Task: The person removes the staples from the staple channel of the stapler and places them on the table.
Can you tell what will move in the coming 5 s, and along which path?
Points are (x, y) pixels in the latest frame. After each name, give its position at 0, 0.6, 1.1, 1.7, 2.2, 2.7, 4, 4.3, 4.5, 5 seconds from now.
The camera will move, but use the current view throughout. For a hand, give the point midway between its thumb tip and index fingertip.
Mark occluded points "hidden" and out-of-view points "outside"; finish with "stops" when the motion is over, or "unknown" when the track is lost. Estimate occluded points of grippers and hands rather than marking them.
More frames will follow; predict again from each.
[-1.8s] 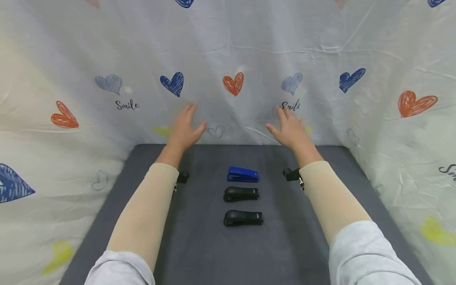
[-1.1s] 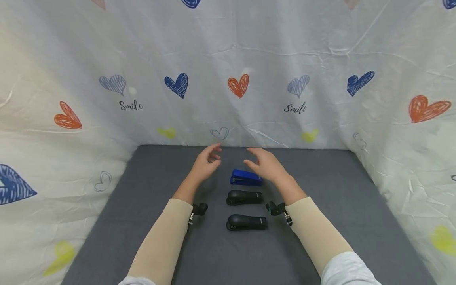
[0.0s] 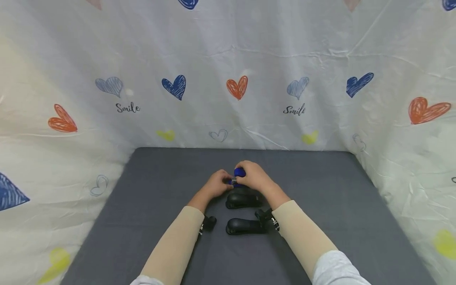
blue stapler: (240, 177) (251, 181) (254, 182) (256, 182) (255, 182) (250, 183) (249, 183) (252, 183) stops
silver strip of staples: hidden hidden hidden hidden hidden hidden (245, 177) (251, 173) (256, 172) (274, 167)
right hand: (234, 174) (257, 166) (276, 169) (283, 174) (265, 171) (251, 181) (247, 175) (255, 172) (260, 171) (278, 166)

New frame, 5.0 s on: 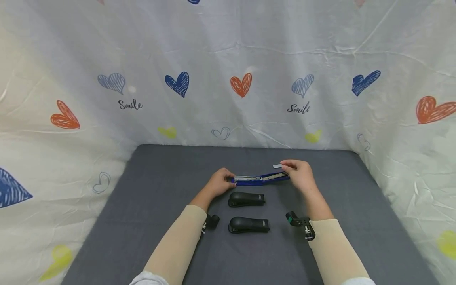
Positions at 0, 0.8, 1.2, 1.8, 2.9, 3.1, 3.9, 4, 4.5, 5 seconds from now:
blue stapler: (258, 181) (259, 181) (258, 181) (258, 181) (257, 181) (257, 180) (246, 182) stops
silver strip of staples: (277, 166) (301, 173) (299, 180) (298, 182) hidden hidden (299, 182) stops
right hand: (281, 165) (305, 172) (304, 178) (302, 179) (279, 160) (268, 160) (243, 179) (244, 180) (242, 179) (239, 175)

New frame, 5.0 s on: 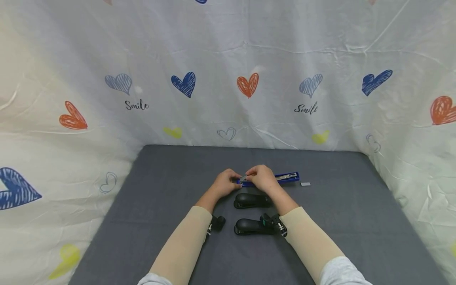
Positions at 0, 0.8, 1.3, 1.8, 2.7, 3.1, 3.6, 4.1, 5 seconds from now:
blue stapler: (250, 184) (261, 183) (270, 184) (271, 185) (272, 185) (274, 184) (274, 183) (273, 182) (262, 184)
silver strip of staples: (244, 179) (250, 172) (262, 168) (282, 168) (310, 173) (317, 177) (323, 182) stops
right hand: (245, 176) (252, 170) (264, 167) (285, 166) (313, 173) (321, 177) (328, 183) (326, 183) (319, 175)

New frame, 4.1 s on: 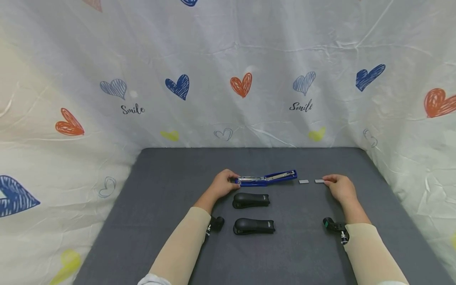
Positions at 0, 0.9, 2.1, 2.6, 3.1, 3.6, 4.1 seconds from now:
blue stapler: (262, 180) (251, 183) stops
black stapler: (252, 200) (252, 200) (249, 200) (233, 200) (233, 201) (236, 201) (245, 202)
left hand: (239, 182) (235, 180) (235, 199) (237, 203) stops
right hand: (324, 180) (317, 172) (243, 186) (230, 201) (232, 203) (233, 199) (240, 193)

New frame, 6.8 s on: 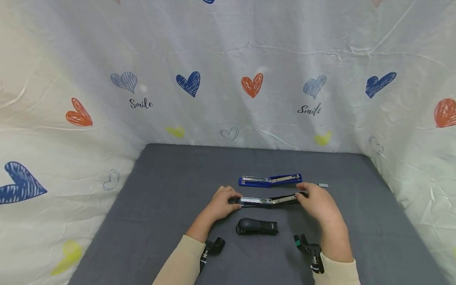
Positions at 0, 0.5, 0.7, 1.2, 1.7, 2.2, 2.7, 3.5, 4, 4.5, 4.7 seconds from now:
black stapler: (269, 203) (268, 203) (268, 202) (266, 203) (259, 203) (257, 203) (257, 203) (259, 203) (266, 203) stops
silver strip of staples: hidden hidden hidden hidden (255, 199) (255, 199) (255, 199) (254, 197) (258, 193) (271, 189) (276, 188)
right hand: (295, 191) (288, 181) (281, 183) (263, 190) (257, 201) (258, 202) (256, 198) (256, 196) (261, 193) (275, 189) (280, 188)

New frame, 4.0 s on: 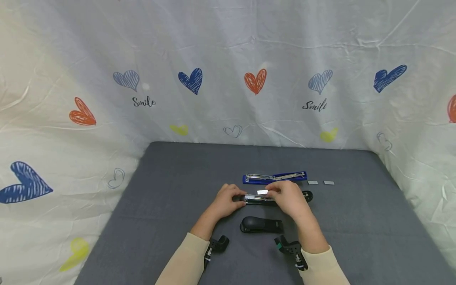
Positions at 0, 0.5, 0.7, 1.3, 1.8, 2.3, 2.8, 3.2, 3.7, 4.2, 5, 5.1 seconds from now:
silver strip of staples: (262, 192) (275, 188) (280, 186) (298, 184) (309, 185) (319, 190) (317, 199) stops
right hand: (265, 191) (279, 187) (285, 186) (303, 184) (312, 185) (322, 191) (320, 199) (321, 200) (322, 193) (315, 184) (278, 188) (274, 189)

